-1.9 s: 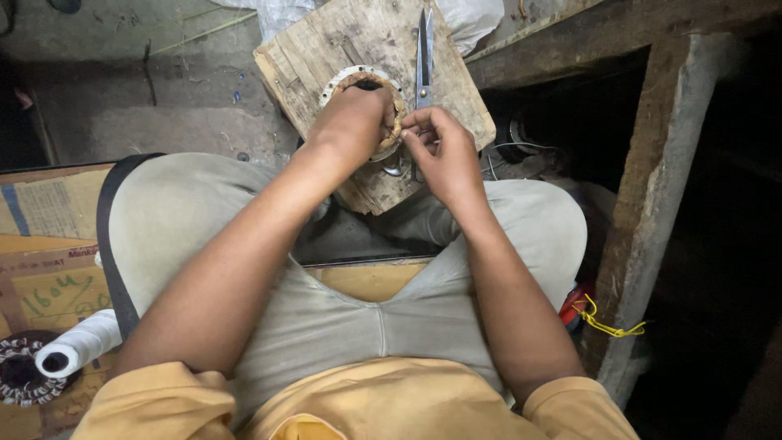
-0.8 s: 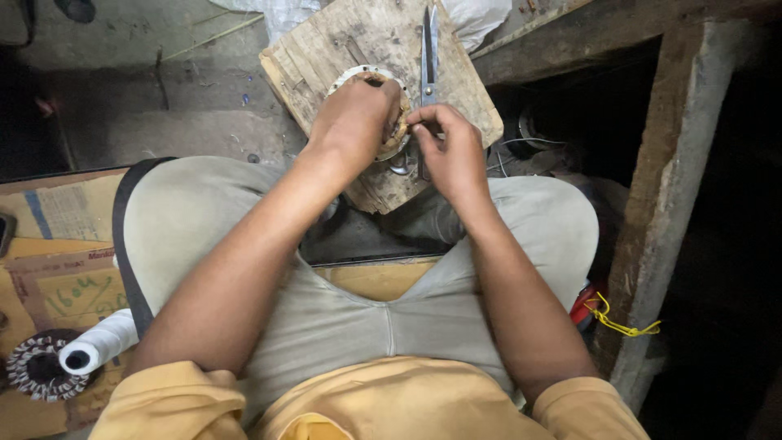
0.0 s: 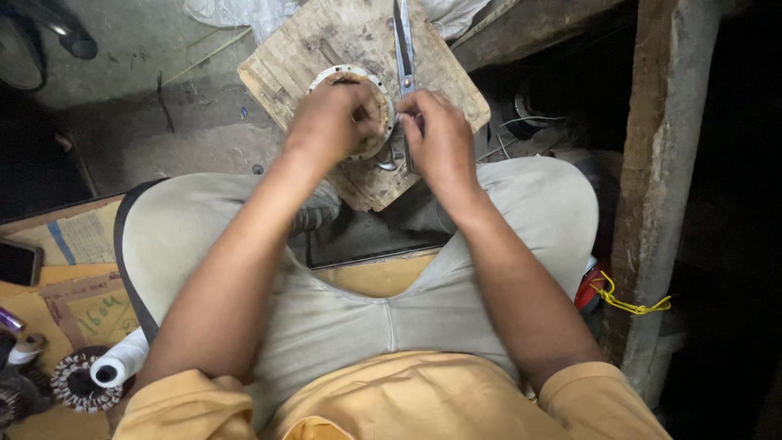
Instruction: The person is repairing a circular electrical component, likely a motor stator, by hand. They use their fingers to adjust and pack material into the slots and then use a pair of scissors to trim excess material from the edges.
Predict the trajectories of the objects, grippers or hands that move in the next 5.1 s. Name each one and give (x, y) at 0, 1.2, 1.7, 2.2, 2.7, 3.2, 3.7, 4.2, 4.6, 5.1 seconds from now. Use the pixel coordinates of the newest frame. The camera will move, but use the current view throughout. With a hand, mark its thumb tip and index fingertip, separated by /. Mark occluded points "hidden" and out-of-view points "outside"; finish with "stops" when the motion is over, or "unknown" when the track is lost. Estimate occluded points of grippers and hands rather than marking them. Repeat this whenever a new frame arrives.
left hand: (377, 128)/(369, 111) (346, 83)/(352, 53) (309, 131)/(311, 111) (316, 132)/(309, 125) (316, 136)/(307, 129) (316, 135)/(304, 130) (312, 134)/(304, 128) (317, 137)/(307, 129) (311, 126)/(307, 132) (313, 144)/(307, 132)
right hand: (401, 119)/(404, 106) (363, 136)/(363, 123) (341, 129)/(333, 122) (337, 127)/(341, 125) (333, 131)/(339, 130) (334, 131)/(339, 131) (330, 130)/(332, 125) stops

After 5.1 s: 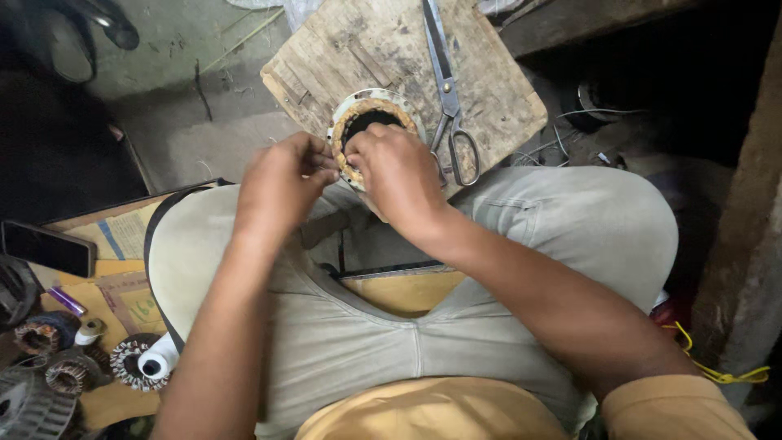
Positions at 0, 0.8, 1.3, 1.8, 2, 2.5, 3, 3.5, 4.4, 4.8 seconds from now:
left hand: (333, 172)/(326, 158) (316, 157)/(312, 140) (318, 155)/(309, 134) (332, 160)/(302, 130) (333, 158)/(301, 132) (327, 146)/(312, 129) (358, 189)/(336, 184) (319, 151)/(321, 128) (327, 148)/(318, 135) (333, 160)/(325, 143)
right hand: (352, 157)/(354, 156) (348, 160)/(346, 149) (348, 160)/(345, 149) (346, 162)/(347, 146) (345, 160)/(348, 149) (355, 165)/(350, 145) (352, 154)/(349, 142) (348, 146)/(348, 138) (358, 152)/(362, 132) (360, 146)/(361, 132)

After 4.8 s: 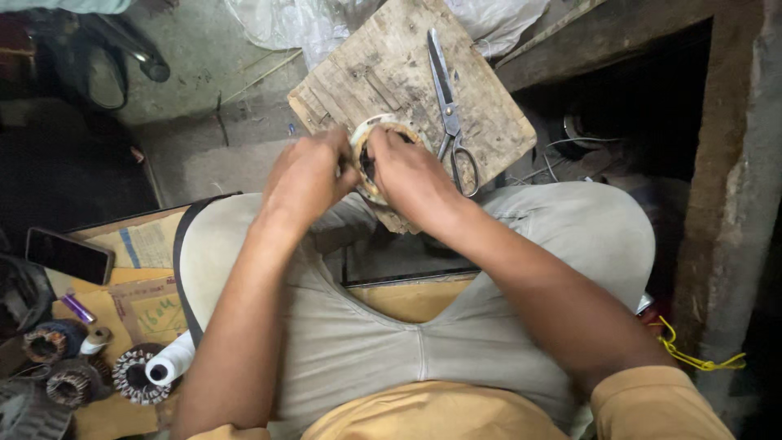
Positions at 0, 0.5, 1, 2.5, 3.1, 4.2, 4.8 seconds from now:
left hand: (353, 171)/(346, 156) (358, 183)/(347, 165) (360, 187)/(348, 165) (339, 174)/(333, 163) (344, 167)/(335, 157) (337, 156)/(340, 157) (349, 162)/(352, 148)
right hand: (377, 160)/(377, 148) (390, 179)/(390, 169) (392, 178)/(386, 169) (380, 173)/(386, 171) (390, 172)/(379, 166) (378, 166)/(374, 161) (367, 172)/(369, 166)

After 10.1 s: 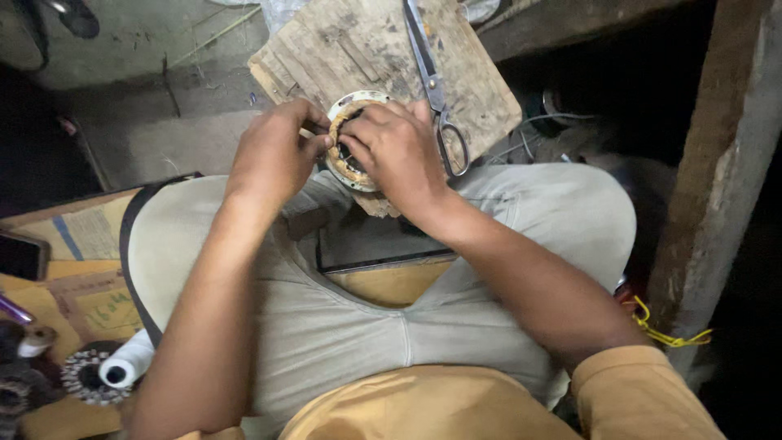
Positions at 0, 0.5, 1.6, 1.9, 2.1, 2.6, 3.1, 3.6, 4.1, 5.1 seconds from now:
left hand: (328, 140)/(320, 125) (317, 132)/(325, 122) (320, 137)/(328, 122) (325, 140)/(332, 126) stops

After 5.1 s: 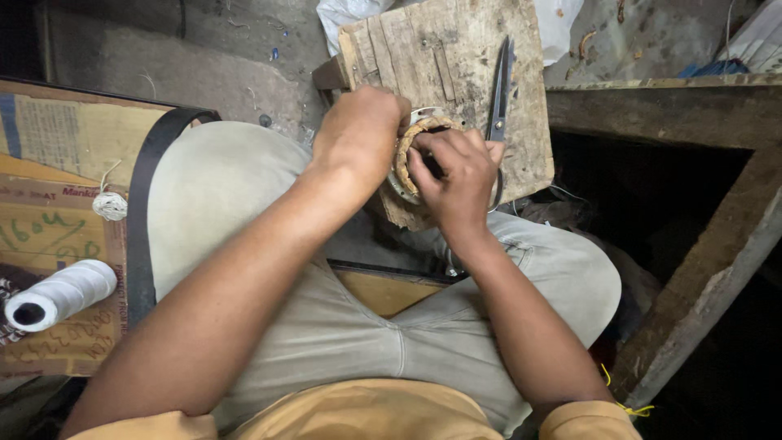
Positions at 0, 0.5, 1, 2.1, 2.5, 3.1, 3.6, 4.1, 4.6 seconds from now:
round motor stator with copper windings and white rim: (428, 155) (428, 153) (430, 154) (430, 154) (427, 154) (435, 151) (431, 148) (461, 151) (469, 156)
left hand: (391, 125)/(402, 121) (389, 126)/(404, 120) (385, 127)/(399, 120) (391, 135)/(397, 122) (390, 133)/(382, 122) (417, 237)/(419, 234) (381, 170)/(386, 92) (446, 164)/(443, 112) (456, 173)/(447, 115)
right hand: (412, 152)/(418, 145) (414, 148)/(420, 145) (415, 150)/(423, 145) (412, 153)/(421, 148) (421, 156)/(428, 141) (418, 163)/(422, 152) (426, 157)/(431, 148) (463, 160)/(465, 134) (505, 150)/(513, 135)

